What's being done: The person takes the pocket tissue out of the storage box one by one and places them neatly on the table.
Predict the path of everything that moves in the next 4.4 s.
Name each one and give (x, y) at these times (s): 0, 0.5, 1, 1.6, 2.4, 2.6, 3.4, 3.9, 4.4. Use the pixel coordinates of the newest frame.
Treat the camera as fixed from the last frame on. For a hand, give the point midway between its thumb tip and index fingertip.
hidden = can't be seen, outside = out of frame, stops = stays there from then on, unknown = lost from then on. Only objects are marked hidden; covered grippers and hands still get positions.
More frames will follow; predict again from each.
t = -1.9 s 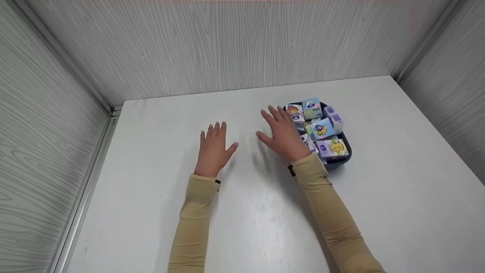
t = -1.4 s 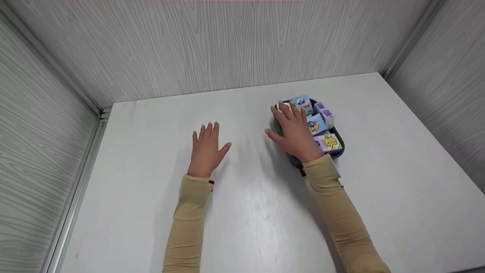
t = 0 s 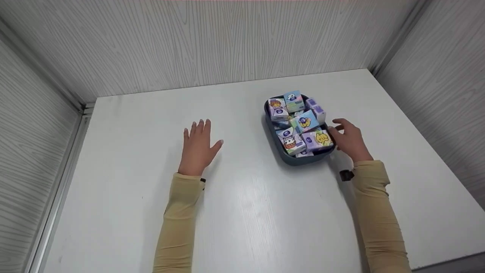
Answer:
purple tissue pack with white cat cartoon: (291, 141) (291, 141) (291, 141) (291, 141) (296, 142) (296, 143) (279, 133) (229, 144) (206, 151)

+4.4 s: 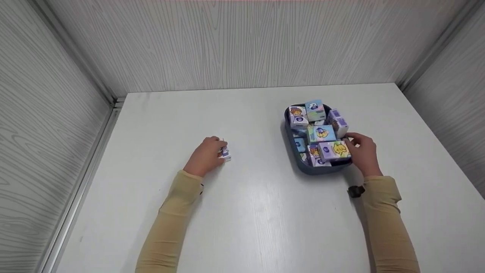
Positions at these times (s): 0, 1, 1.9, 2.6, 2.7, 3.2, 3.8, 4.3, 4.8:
purple tissue pack with white cat cartoon: (224, 152) (211, 127) (210, 126) (204, 124) stops
left hand: (221, 149) (209, 125) (207, 121) (229, 124) (238, 126) (296, 136) (328, 152) (325, 152) (323, 151)

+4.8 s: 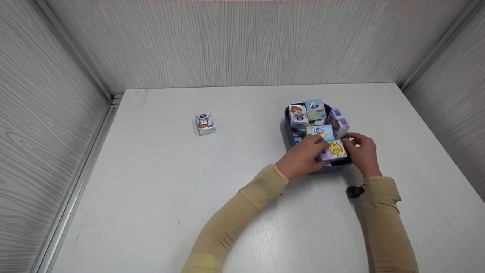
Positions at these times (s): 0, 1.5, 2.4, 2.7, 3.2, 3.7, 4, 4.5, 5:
purple tissue pack with yellow cartoon: (333, 150) (240, 139) (236, 131) (228, 124) (221, 120) (218, 120) stops
left hand: (323, 151) (236, 140) (233, 131) (226, 125) (218, 121) (215, 119) (215, 119) (244, 121) (295, 127)

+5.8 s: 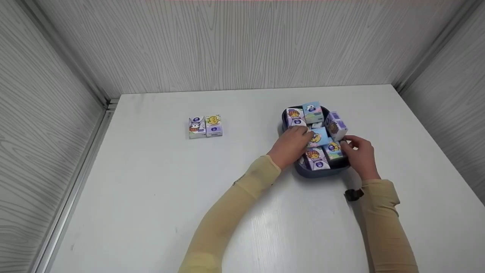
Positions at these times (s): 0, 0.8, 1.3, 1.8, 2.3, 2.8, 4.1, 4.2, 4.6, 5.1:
light blue tissue pack with yellow cartoon: (318, 137) (310, 124) (269, 119) (244, 137) (242, 142) (239, 137) (229, 122) stops
left hand: (307, 136) (300, 126) (263, 122) (240, 139) (241, 146) (240, 141) (230, 124) (230, 124) (232, 125) (259, 122)

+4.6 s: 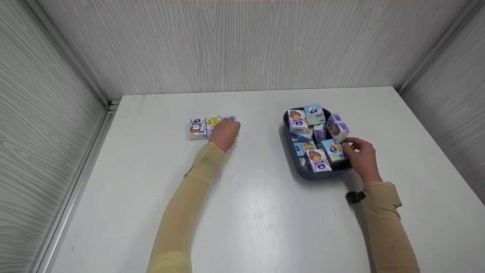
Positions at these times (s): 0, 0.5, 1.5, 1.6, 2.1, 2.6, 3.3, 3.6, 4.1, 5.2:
purple tissue pack with orange-haired cartoon: (297, 121) (297, 121) (302, 127) (303, 128) (303, 130) (303, 127) (263, 137) (263, 141) (259, 138) (246, 124)
left hand: (233, 126) (260, 123) (299, 127) (300, 127) (302, 126) (300, 126) (265, 136) (263, 142) (263, 141) (250, 127)

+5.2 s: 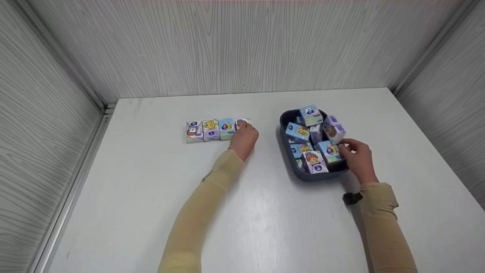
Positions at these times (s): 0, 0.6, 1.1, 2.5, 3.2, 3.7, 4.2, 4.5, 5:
purple tissue pack with orange-haired cartoon: (314, 162) (314, 162) (314, 162) (318, 161) (316, 157) (307, 144) (272, 146) (270, 155) (268, 140)
left hand: (247, 129) (251, 129) (271, 128) (317, 164) (316, 155) (305, 141) (271, 145) (269, 154) (269, 143)

